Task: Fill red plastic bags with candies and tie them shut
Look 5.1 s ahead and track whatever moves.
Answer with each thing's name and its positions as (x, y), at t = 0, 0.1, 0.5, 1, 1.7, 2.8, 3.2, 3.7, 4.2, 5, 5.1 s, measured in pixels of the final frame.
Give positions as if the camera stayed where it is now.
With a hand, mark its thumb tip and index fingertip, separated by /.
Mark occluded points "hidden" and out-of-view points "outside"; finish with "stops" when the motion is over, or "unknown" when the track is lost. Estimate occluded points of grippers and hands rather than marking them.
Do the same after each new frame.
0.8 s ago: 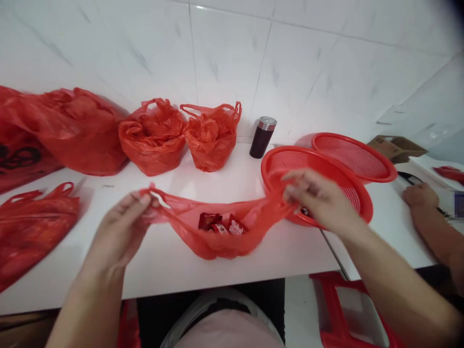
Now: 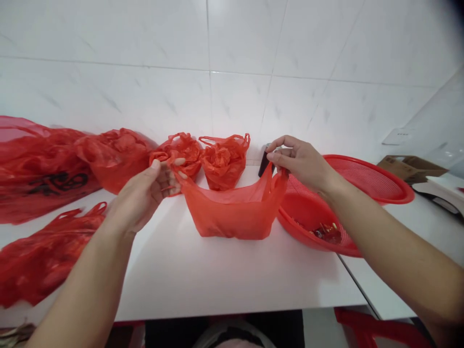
red plastic bag: (233, 213) (233, 213) (233, 213) (238, 212) (230, 221) (232, 224) (232, 234) (218, 255) (228, 243) (230, 252) (230, 253)
left hand: (161, 158)/(184, 160) (165, 159)/(190, 167) (206, 179)/(213, 178) (232, 196)/(234, 189) (242, 196)/(245, 204) (228, 213)/(229, 211) (225, 208)/(231, 202) (216, 214)/(219, 210) (214, 214)/(211, 214) (223, 217)/(220, 220) (220, 216)/(220, 218)
right hand: (265, 156)/(268, 155) (256, 163)/(259, 163) (220, 182)/(223, 188) (232, 175)/(233, 178) (194, 180)/(199, 177) (235, 195)/(226, 193) (236, 206)/(231, 206) (230, 223)/(226, 214) (225, 225)/(223, 216) (239, 204)/(238, 203) (243, 203)/(242, 194)

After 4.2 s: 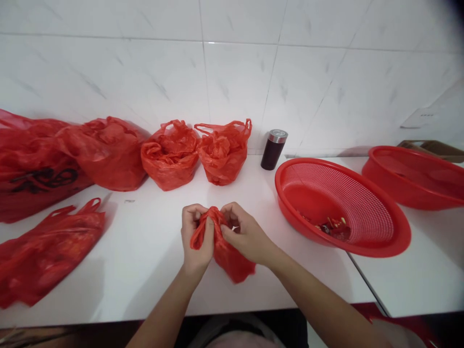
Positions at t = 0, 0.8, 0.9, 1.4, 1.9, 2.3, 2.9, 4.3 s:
red plastic bag: (228, 247) (229, 258) (229, 259) (231, 260) (233, 247) (238, 260) (231, 269) (232, 253)
left hand: (211, 215)/(207, 215) (221, 218)/(218, 221) (218, 217)/(219, 218) (213, 224)/(222, 216) (190, 244)/(200, 259) (235, 242)/(242, 231) (226, 227)/(224, 241) (220, 234)/(212, 231)
right hand: (223, 227)/(221, 217) (240, 204)/(238, 202) (243, 202)/(242, 191) (241, 207)/(231, 231) (249, 209)/(249, 226) (225, 213)/(231, 225) (229, 208)/(237, 210) (227, 238)/(224, 237)

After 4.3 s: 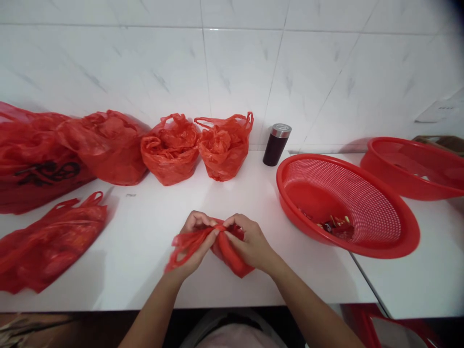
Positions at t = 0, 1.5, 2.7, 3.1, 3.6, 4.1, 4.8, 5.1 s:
red plastic bag: (228, 249) (212, 254) (92, 238) stops
red plastic bag: hidden hidden (220, 136) (238, 216) (224, 237) (238, 252) (225, 260) (243, 238)
left hand: (217, 230)/(209, 226) (214, 241)/(213, 229) (218, 127)/(215, 130) (211, 203)/(212, 210) (172, 221)/(171, 217) (209, 230)/(224, 224) (184, 241)/(190, 243) (212, 244)/(212, 216)
right hand: (224, 234)/(222, 232) (230, 236)/(232, 239) (228, 248)/(228, 249) (266, 209)/(252, 202) (253, 214)/(252, 219) (246, 240)/(240, 242) (271, 275)/(247, 255) (325, 219)/(322, 194)

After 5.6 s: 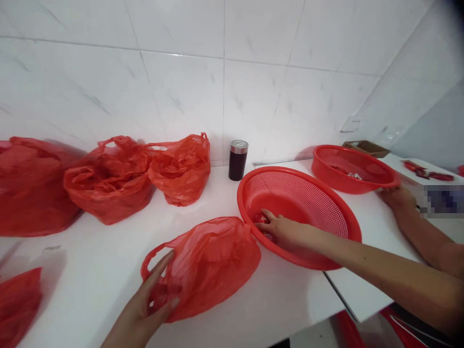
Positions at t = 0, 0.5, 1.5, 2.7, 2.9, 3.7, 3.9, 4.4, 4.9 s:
red plastic bag: (209, 267) (208, 270) (206, 275) (137, 321) (114, 342) (172, 319) (185, 296) (160, 333) (123, 330)
handful of wrapped candies: (267, 224) (271, 198) (210, 262) (130, 312) hidden hidden hidden hidden hidden
left hand: (178, 291)/(171, 254) (176, 295)/(169, 256) (158, 287)/(140, 255) (8, 312)/(19, 255) outside outside/(145, 277) (143, 308)/(161, 302) (187, 251)/(199, 257) (152, 251)/(163, 262)
right hand: (275, 241)/(256, 226) (262, 213)/(253, 197) (287, 224)/(288, 228) (234, 182)/(242, 170) (224, 190)/(229, 179) (203, 171)/(203, 172) (210, 170)/(211, 170) (57, 234)/(72, 226) (125, 266)/(142, 263)

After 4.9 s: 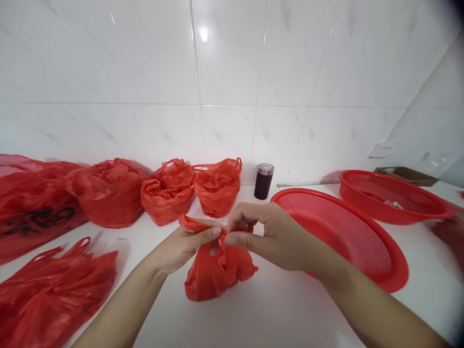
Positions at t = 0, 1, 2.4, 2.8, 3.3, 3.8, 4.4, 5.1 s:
red plastic bag: (218, 269) (212, 272) (212, 267) (197, 253) (191, 291) (192, 303) (215, 283) (200, 308)
left hand: (224, 230)/(228, 241) (170, 272)/(173, 284) (186, 244)/(188, 251) (147, 259)/(138, 288) (179, 252)/(198, 235) (203, 265)/(208, 234) (224, 275)/(229, 266) (220, 265)/(216, 286)
right hand: (227, 226)/(228, 231) (247, 237)/(247, 253) (246, 250)/(254, 264) (246, 239)/(248, 257) (232, 235)/(231, 250) (198, 266)/(211, 268) (211, 234)/(228, 238) (194, 247)/(196, 241)

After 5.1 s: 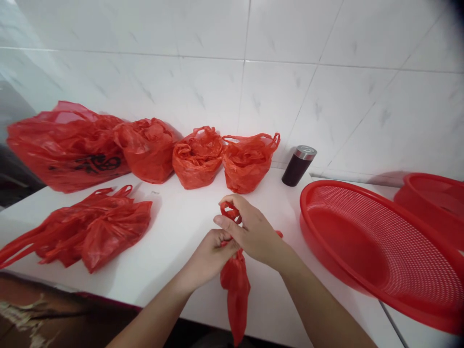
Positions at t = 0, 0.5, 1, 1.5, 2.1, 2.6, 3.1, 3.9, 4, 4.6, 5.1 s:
red plastic bag: (115, 235) (115, 235) (115, 235) (115, 235) (115, 235) (115, 235) (113, 231) (188, 220) (193, 217) (220, 239) (203, 243)
red plastic bag: (236, 282) (223, 245) (215, 259) (223, 254) (232, 253) (153, 263) (137, 277) stops
left hand: (244, 239)/(238, 257) (234, 236)/(234, 234) (226, 233)/(227, 235) (178, 227)/(187, 232) (223, 236)/(226, 230) (167, 234)/(162, 236) (114, 219)/(104, 219) (192, 201)/(188, 180) (198, 202)/(193, 184) (222, 218)/(212, 214) (215, 223)/(213, 219)
right hand: (222, 216)/(223, 210) (246, 236)/(243, 237) (240, 236)/(243, 221) (238, 224)/(240, 242) (251, 223)/(250, 228) (241, 228)/(242, 234) (235, 230)/(237, 235) (190, 187)/(187, 189) (198, 181)/(195, 185) (235, 215)/(234, 219) (216, 219)/(214, 210)

